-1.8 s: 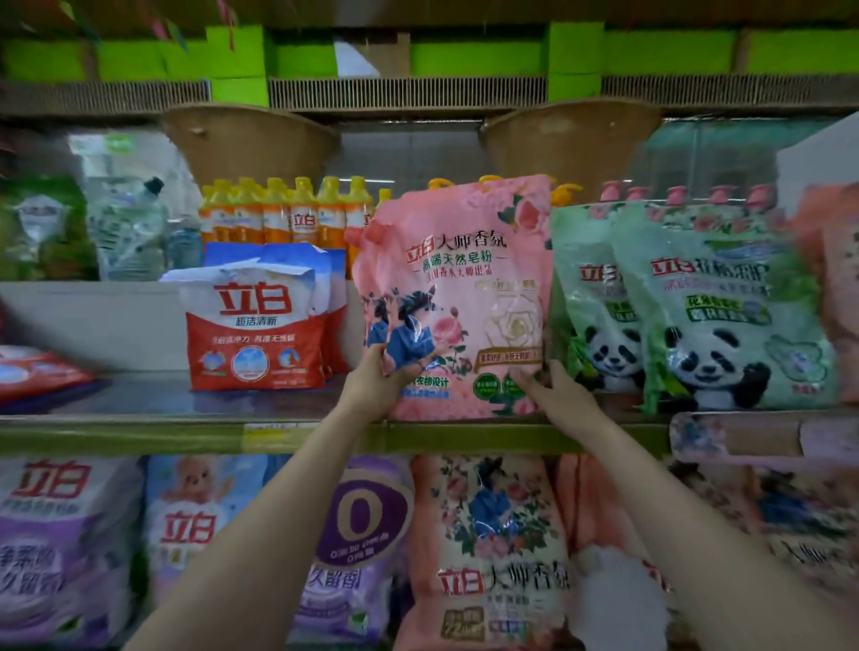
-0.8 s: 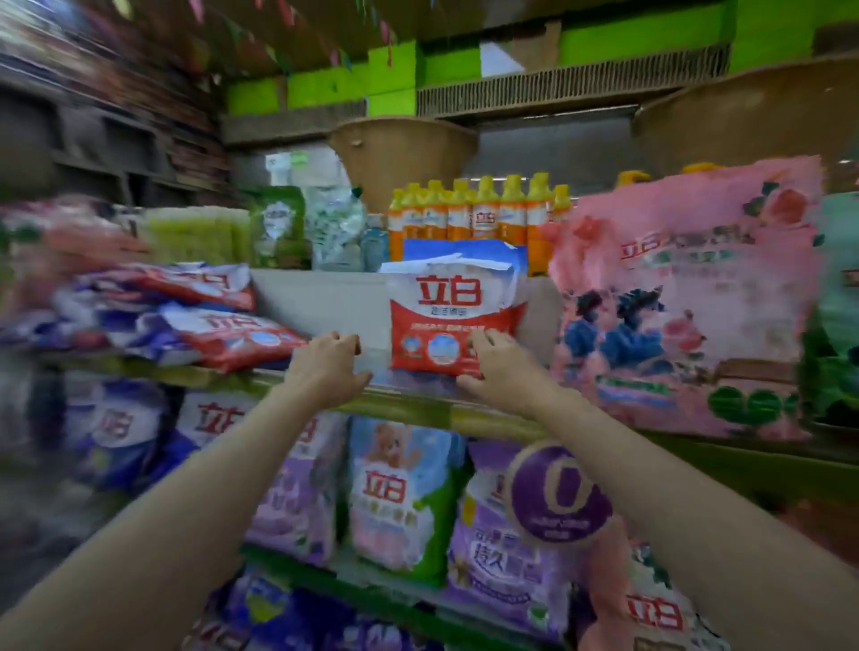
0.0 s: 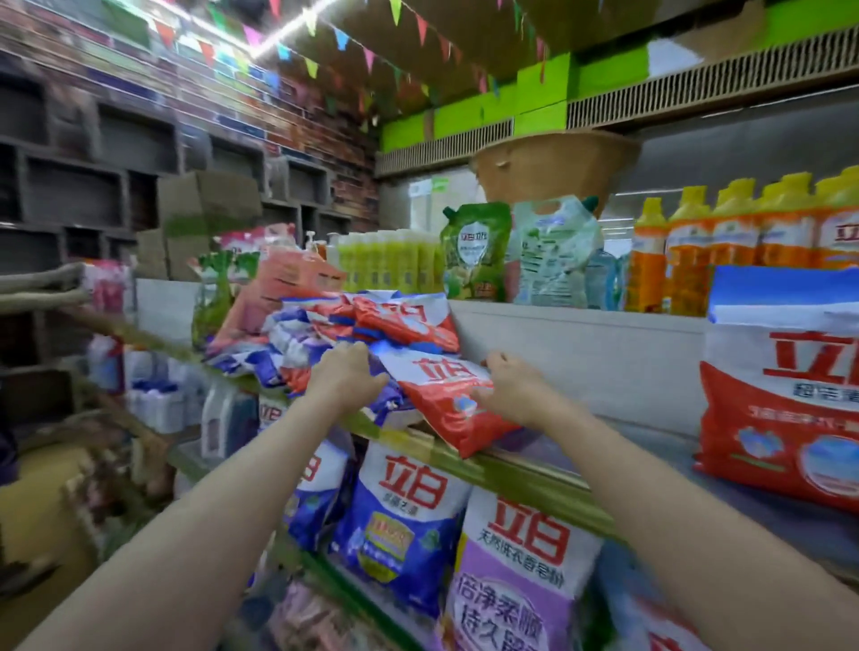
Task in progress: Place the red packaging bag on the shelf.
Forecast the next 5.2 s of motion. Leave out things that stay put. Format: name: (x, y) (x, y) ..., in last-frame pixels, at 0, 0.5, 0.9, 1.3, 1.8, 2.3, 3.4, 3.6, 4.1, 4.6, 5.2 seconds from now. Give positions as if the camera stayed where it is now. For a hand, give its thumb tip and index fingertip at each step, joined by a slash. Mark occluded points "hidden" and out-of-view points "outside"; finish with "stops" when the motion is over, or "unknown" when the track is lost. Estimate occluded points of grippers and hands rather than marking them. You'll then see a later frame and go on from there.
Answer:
red, white and blue detergent bag: (407, 321) (407, 316) (429, 285) (494, 308) (714, 357) outside (835, 403) stops
red, white and blue detergent bag: (447, 396) (447, 396) (447, 396) (447, 396) (447, 396) (447, 396) (459, 391) (457, 389) (464, 374) (539, 334) outside
left hand: (386, 375)/(363, 365) (383, 309)/(353, 319) (390, 311)/(376, 293) (447, 354)/(443, 332) (639, 425)/(630, 384) (759, 453)/(731, 405) (449, 396)/(401, 382) (462, 398)/(400, 372) (464, 384)/(433, 374) (501, 387)/(505, 353) (829, 485)/(795, 455)
right hand: (471, 391)/(487, 362) (450, 329)/(461, 339) (447, 331)/(450, 319) (521, 378)/(537, 353) (786, 469)/(826, 423) outside (541, 421)/(546, 405) (517, 434)/(518, 406) (542, 415)/(548, 408) (593, 405)/(608, 368) outside

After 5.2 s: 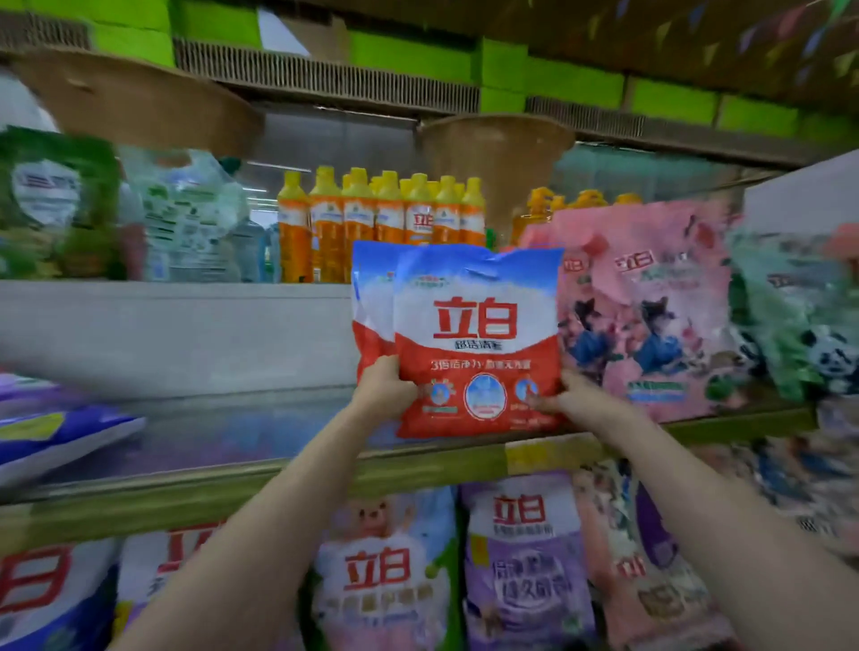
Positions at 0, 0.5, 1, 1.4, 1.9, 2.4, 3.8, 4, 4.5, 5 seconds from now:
red, white and blue detergent bag: outside outside outside outside outside outside (366, 268) (394, 279) (250, 273) (248, 335)
left hand: (435, 392)/(416, 378) (425, 389)/(407, 375) (241, 373)/(218, 379) outside outside outside (329, 306)/(306, 277) (356, 332)/(338, 291) (193, 317)/(181, 291) (195, 367)/(175, 349)
right hand: (524, 405)/(524, 377) (514, 393)/(542, 352) (313, 388)/(305, 368) (91, 436)/(84, 398) outside outside (395, 324)/(400, 314) (429, 338)/(435, 316) (285, 318)/(303, 302) (274, 370)/(301, 372)

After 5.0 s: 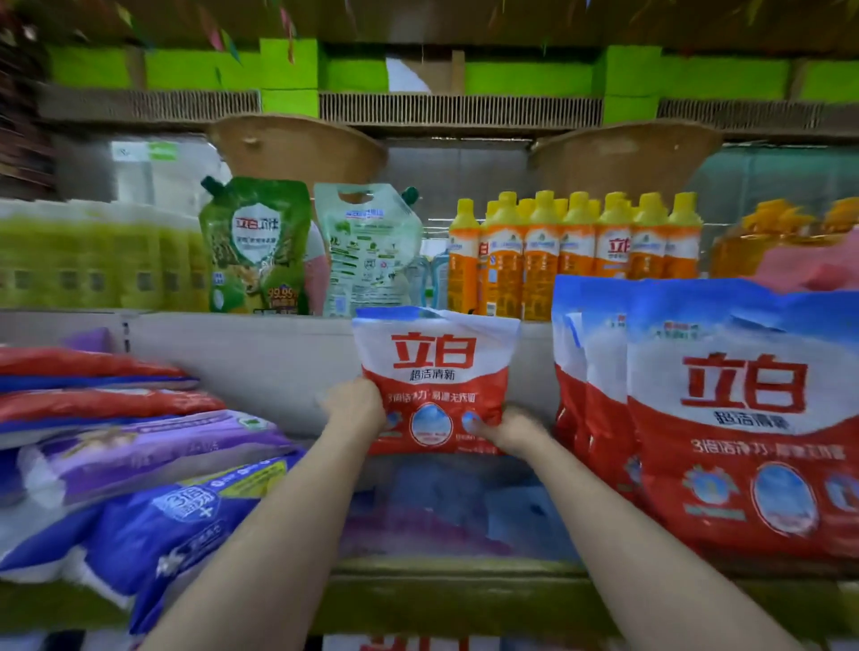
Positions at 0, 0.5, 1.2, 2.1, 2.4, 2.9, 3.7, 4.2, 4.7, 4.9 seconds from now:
red, white and blue detergent bag: (81, 366) (81, 366) (56, 370) (31, 372) outside (162, 286) (432, 364) (424, 390) (375, 413) (375, 413)
red, white and blue detergent bag: (101, 407) (101, 407) (101, 407) (101, 407) (101, 407) (101, 407) (101, 407) (101, 407) (101, 407) outside
left hand: (381, 410)/(360, 388) (277, 438)/(265, 413) outside outside outside (110, 341)/(108, 311) (389, 423)/(361, 385) (353, 443)/(356, 422) outside outside
right hand: (458, 419)/(478, 420) (424, 475)/(432, 447) (213, 406)/(224, 406) (218, 370)/(227, 392) (169, 352)/(214, 359) (180, 380)/(246, 348) (471, 436)/(485, 400) (478, 437)/(527, 399) (211, 386)/(231, 389) (182, 396)/(215, 412)

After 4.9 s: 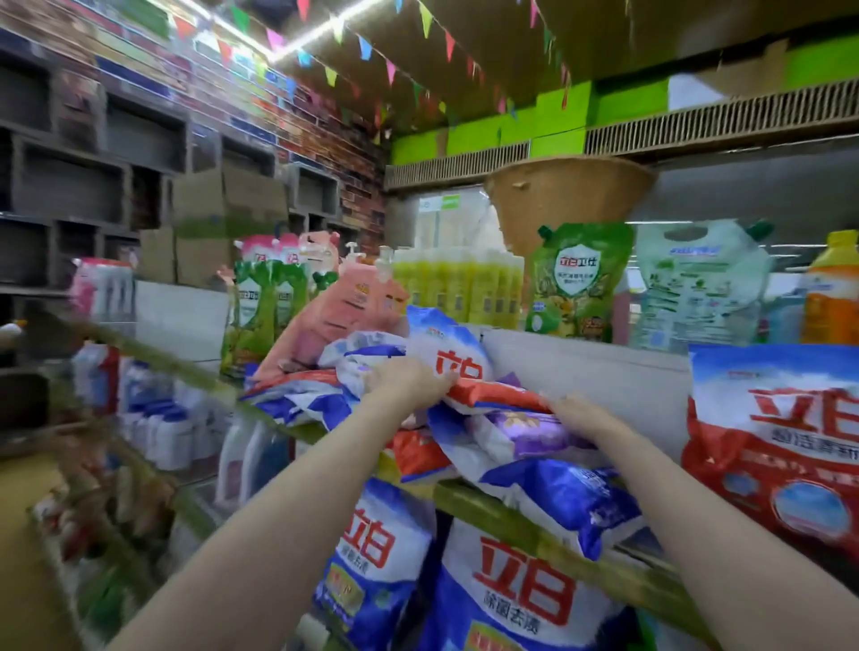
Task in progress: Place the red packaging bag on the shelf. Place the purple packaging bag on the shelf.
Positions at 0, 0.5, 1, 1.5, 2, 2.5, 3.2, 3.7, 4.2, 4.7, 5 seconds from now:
red, white and blue detergent bag: (467, 373) (480, 367) (637, 321) (838, 451) (835, 446) (847, 456) stops
purple and white soap powder bag: (523, 432) (523, 432) (523, 432) (523, 432) (523, 432) (523, 432) (537, 421) (591, 318) (598, 367) stops
left hand: (457, 371)/(416, 383) (465, 386)/(439, 378) (543, 368)/(549, 326) (728, 494)/(702, 462) (720, 492)/(695, 462) (570, 416)/(553, 399) (525, 412)/(489, 422) (526, 349)/(522, 353) (556, 410)/(552, 414) (474, 370)/(474, 367) (378, 343)/(379, 345)
right hand: (537, 395)/(549, 415) (521, 388)/(552, 404) (646, 428)/(654, 394) outside outside (686, 438)/(687, 428) (586, 421)/(586, 437) (608, 391)/(664, 362) (643, 434)/(671, 413) (573, 398)/(586, 378) (435, 363)/(448, 353)

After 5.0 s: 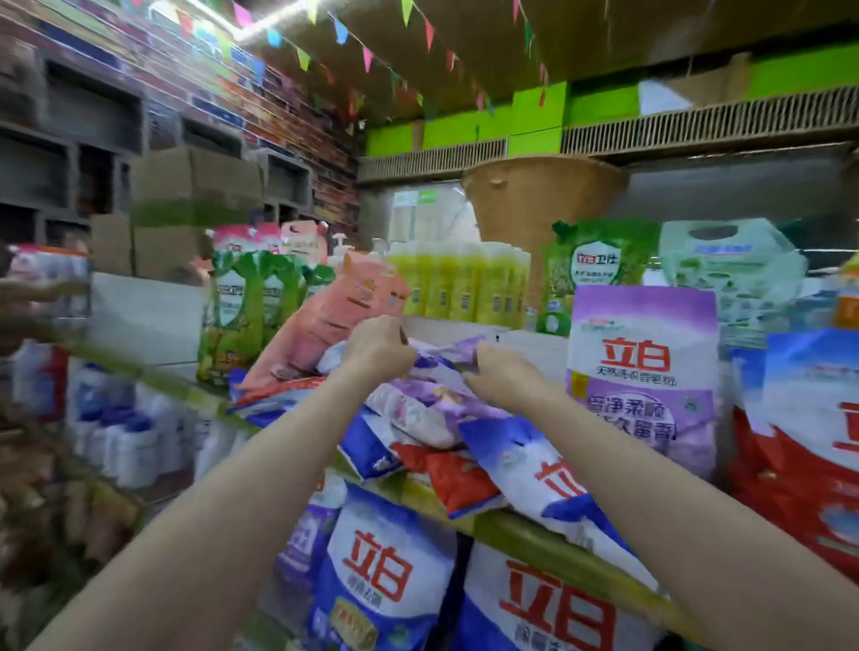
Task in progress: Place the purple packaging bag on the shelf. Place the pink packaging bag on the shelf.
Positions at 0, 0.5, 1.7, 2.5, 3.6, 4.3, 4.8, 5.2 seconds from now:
peach-pink floral detergent bag: (329, 319) (340, 311) (352, 331) (351, 314) outside hidden hidden hidden
left hand: (399, 348)/(398, 350) (292, 381)/(257, 358) (289, 375)/(280, 359) (281, 327)/(307, 345) (566, 452)/(561, 462) unknown
right hand: (464, 371)/(475, 359) (382, 365)/(400, 340) (326, 356)/(355, 360) (275, 314)/(294, 325) unknown

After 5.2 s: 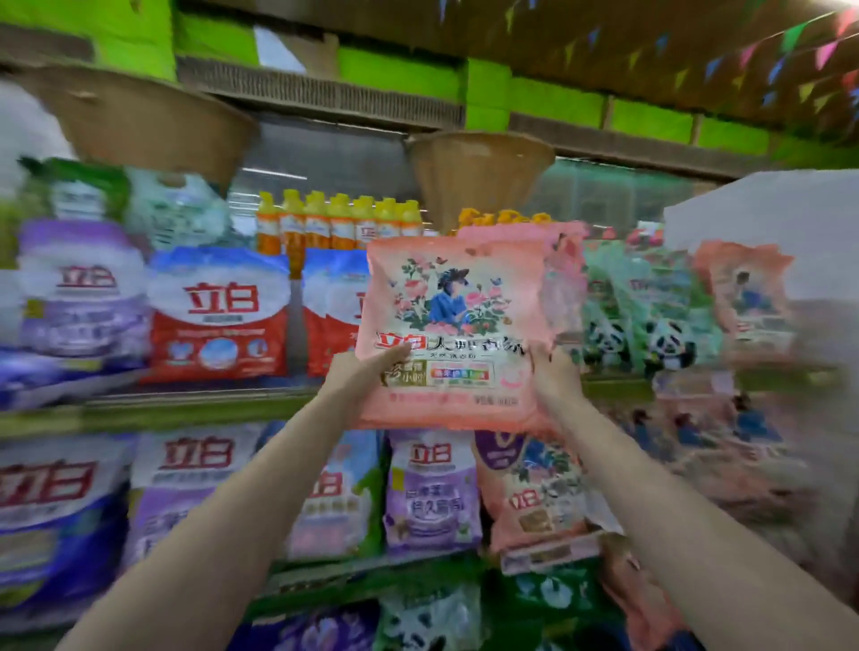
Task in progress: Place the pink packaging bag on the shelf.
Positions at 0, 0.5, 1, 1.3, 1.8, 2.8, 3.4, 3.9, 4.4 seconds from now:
peach-pink floral detergent bag: (454, 333) (328, 313) (559, 324) (735, 342) outside (857, 303) (852, 304) outside outside
left hand: (418, 344)/(390, 366) (291, 319)/(255, 350) (523, 326)/(488, 344) (674, 348)/(631, 365) (792, 372)/(729, 390) (788, 341)/(758, 336) (776, 347)/(751, 342) (774, 347)/(756, 339) (810, 386)/(786, 385)
right hand: (534, 342)/(531, 358) (403, 324)/(401, 338) (624, 344)/(626, 352) (807, 357)/(800, 364) outside (825, 332)/(823, 316) (804, 338)/(797, 331) (809, 344)/(814, 336) (845, 393)/(812, 385)

